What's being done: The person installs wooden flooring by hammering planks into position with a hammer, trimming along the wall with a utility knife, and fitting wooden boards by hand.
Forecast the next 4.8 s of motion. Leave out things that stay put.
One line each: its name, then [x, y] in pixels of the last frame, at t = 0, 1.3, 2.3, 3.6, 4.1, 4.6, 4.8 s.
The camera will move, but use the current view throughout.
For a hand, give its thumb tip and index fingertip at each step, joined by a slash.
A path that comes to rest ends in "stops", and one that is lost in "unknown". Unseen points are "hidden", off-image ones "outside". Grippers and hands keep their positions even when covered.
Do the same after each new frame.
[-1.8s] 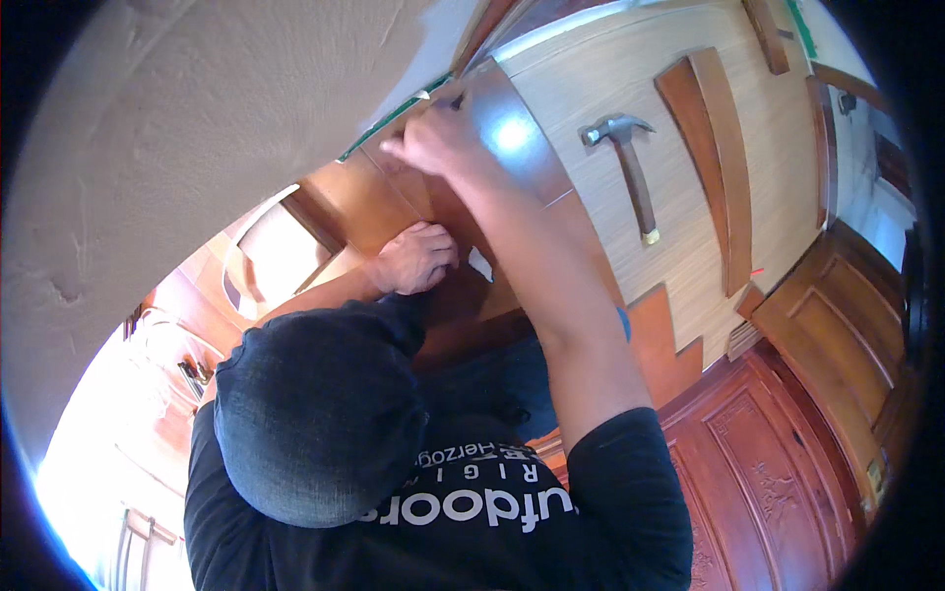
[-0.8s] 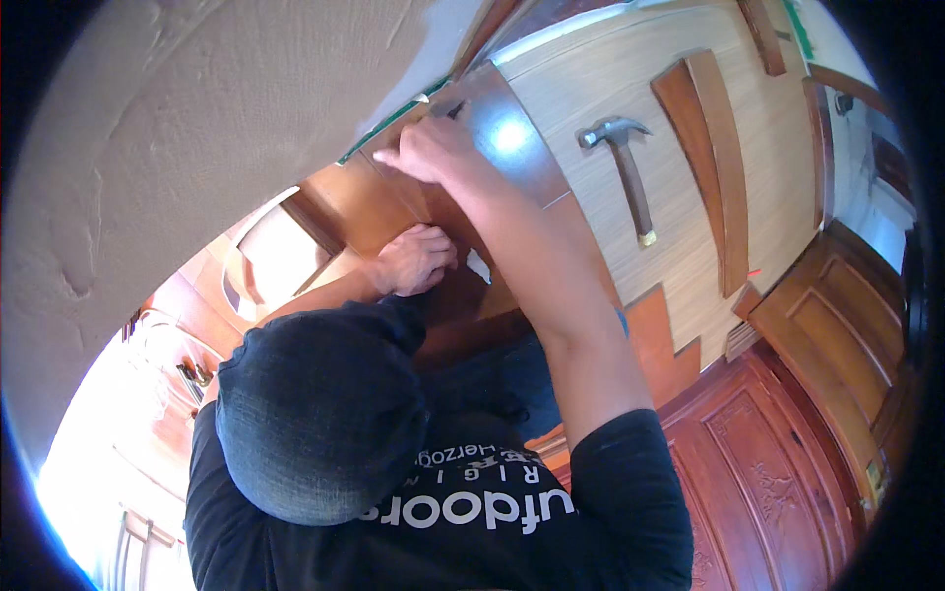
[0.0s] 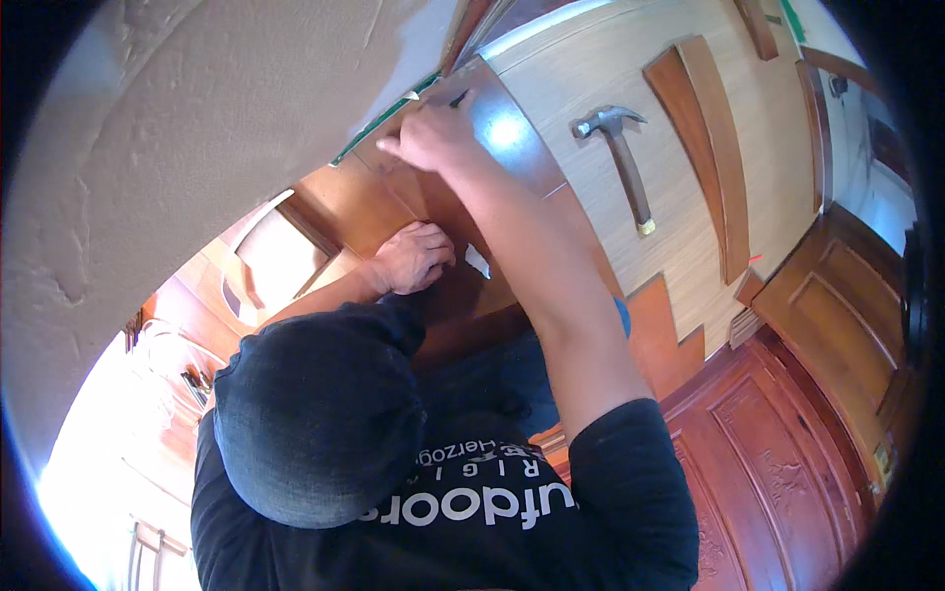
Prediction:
right hand: [383, 145]/[413, 138] [365, 188]/[394, 170] [424, 103]/[451, 95] [423, 94]/[452, 93] [422, 103]/[450, 97] [423, 97]/[439, 92] [429, 95]/[443, 91]

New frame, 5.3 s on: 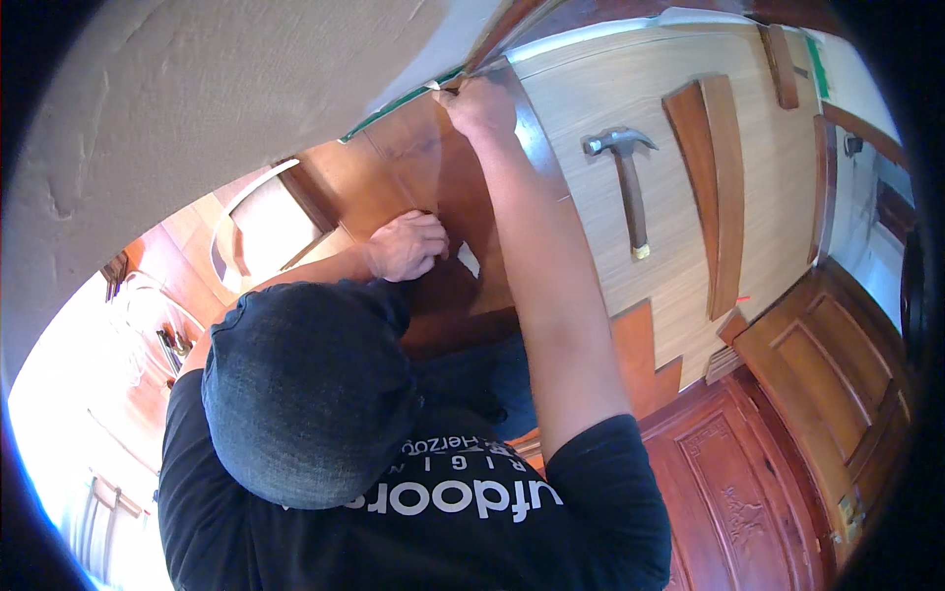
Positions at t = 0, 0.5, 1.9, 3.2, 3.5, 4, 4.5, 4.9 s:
left hand: [431, 258]/[439, 257] [431, 259]/[440, 257] [418, 249]/[424, 251] [419, 247]/[426, 251] [417, 246]/[424, 250] [414, 245]/[420, 249] [414, 242]/[421, 245] [427, 251]/[438, 248]
right hand: [435, 91]/[457, 93] [434, 107]/[467, 89] [538, 215]/[564, 195] [539, 214]/[566, 194] [538, 213]/[564, 193] [537, 212]/[564, 193] [535, 213]/[563, 194] [546, 213]/[571, 194]

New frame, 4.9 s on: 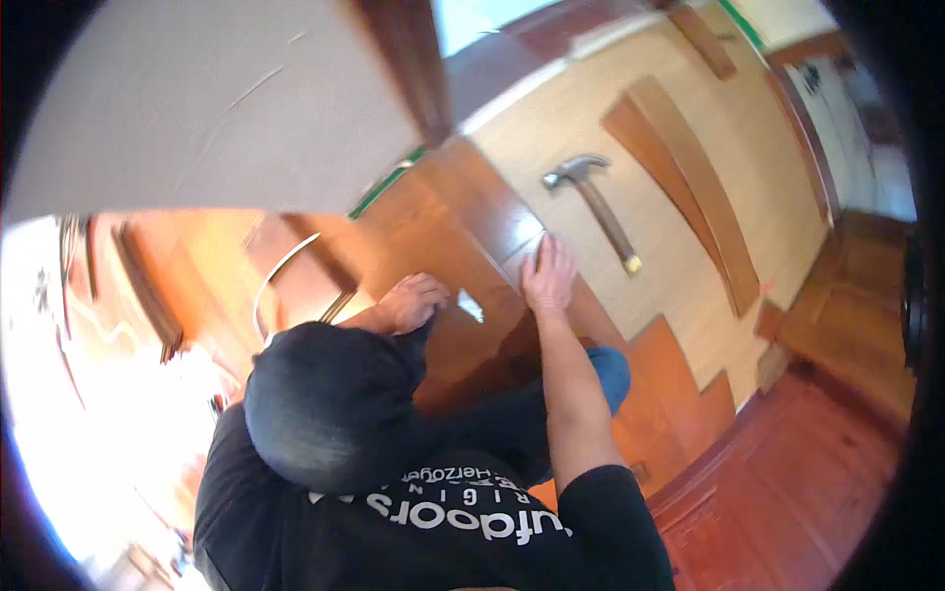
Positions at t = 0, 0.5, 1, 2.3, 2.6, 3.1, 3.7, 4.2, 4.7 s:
reddish-brown floor plank: [142, 291] [142, 291] [142, 291] [142, 291] [142, 291] [142, 291] [141, 312] [137, 316] [184, 266]
left hand: [432, 310]/[441, 305] [424, 318]/[430, 318] [429, 314]/[433, 314] [344, 318]/[348, 306] [337, 345]/[343, 331] [290, 352]/[298, 343] [166, 323]/[149, 342] [154, 348]/[161, 339] [243, 364]/[260, 329]
right hand: [530, 255]/[546, 232] [528, 249]/[544, 225] [528, 249]/[547, 223] [458, 216]/[476, 220] [467, 218]/[484, 220] [484, 220]/[501, 224] [458, 295]/[470, 288] [378, 312]/[391, 308] [204, 296]/[219, 291]

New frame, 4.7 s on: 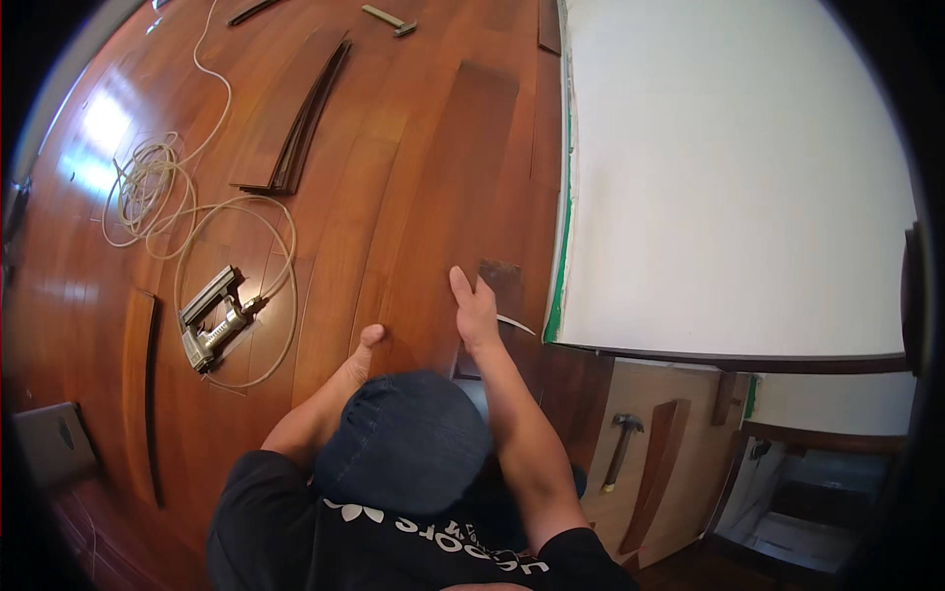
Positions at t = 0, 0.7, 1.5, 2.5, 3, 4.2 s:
claw hammer: [619, 449] [619, 449] [619, 449] [619, 449] [619, 449] [576, 467]
reddish-brown floor plank: [450, 214] [436, 300] [441, 297] [502, 426] [550, 514] [642, 461]
left hand: [423, 354]/[444, 340] [416, 291]/[423, 287] [428, 306]/[434, 304] [430, 324]/[436, 338] [487, 379]/[474, 404] [568, 433]/[571, 436]
right hand: [457, 269]/[449, 273] [483, 409]/[483, 398] [482, 405]/[481, 400] [494, 475]/[531, 437] [487, 561]/[531, 540] [602, 524]/[633, 508]

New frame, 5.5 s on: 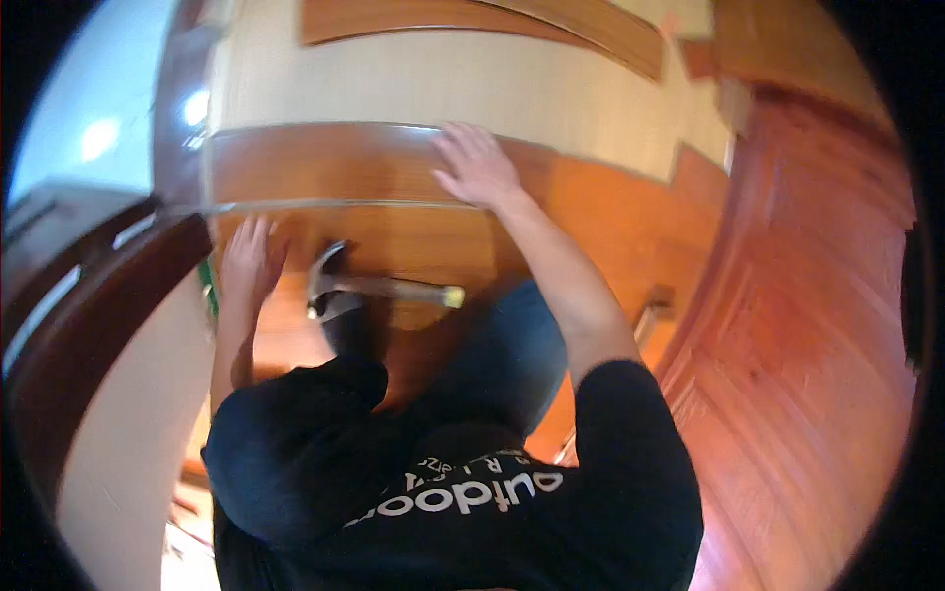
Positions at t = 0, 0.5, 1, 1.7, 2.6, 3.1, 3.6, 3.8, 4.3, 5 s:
reddish-brown floor plank: [376, 163] [370, 154] [367, 158] [375, 164] [383, 158] [371, 193] [517, 300] [458, 310] [341, 327] [228, 574]
left hand: [287, 241]/[277, 223] [315, 146]/[297, 120] [313, 148]/[300, 119] [246, 172]/[226, 152] [198, 135]/[198, 126] [169, 262]/[147, 232] [328, 370]/[321, 334] [284, 410]/[272, 373] [315, 501]/[308, 485] [293, 488]/[290, 479]
right hand: [437, 173]/[438, 137] [473, 156]/[484, 126] [478, 152]/[490, 124] [463, 159]/[475, 130] [433, 137]/[453, 117] [470, 139]/[493, 137] [578, 346]/[561, 333] [541, 347]/[529, 337] [421, 327]/[449, 323] outside/[211, 579]

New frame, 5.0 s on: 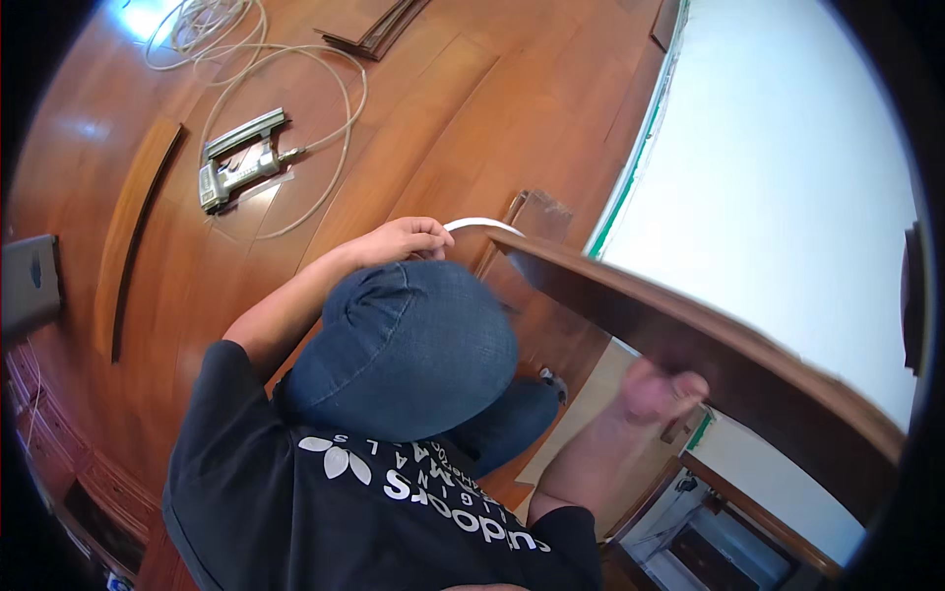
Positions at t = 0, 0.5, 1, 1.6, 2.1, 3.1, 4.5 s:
reddish-brown floor plank: [679, 337] [656, 194] [639, 162] [648, 143] [659, 112] [624, 88] [739, 302]
reddish-brown floor plank: [369, 12] [391, 2] outside outside [583, 2] [571, 37] [743, 350]
left hand: [441, 242]/[449, 246] [408, 27]/[386, 16] [401, 16]/outside [406, 69]/[380, 40] [493, 168]/[465, 89] [489, 190]/[485, 112] [419, 238]/[428, 231]
right hand: [696, 389]/[705, 336] [645, 198]/[674, 205] [595, 161]/[628, 169] [578, 146]/[595, 139] [651, 141]/[656, 130] [552, 118]/[589, 108] [734, 304]/[751, 316]

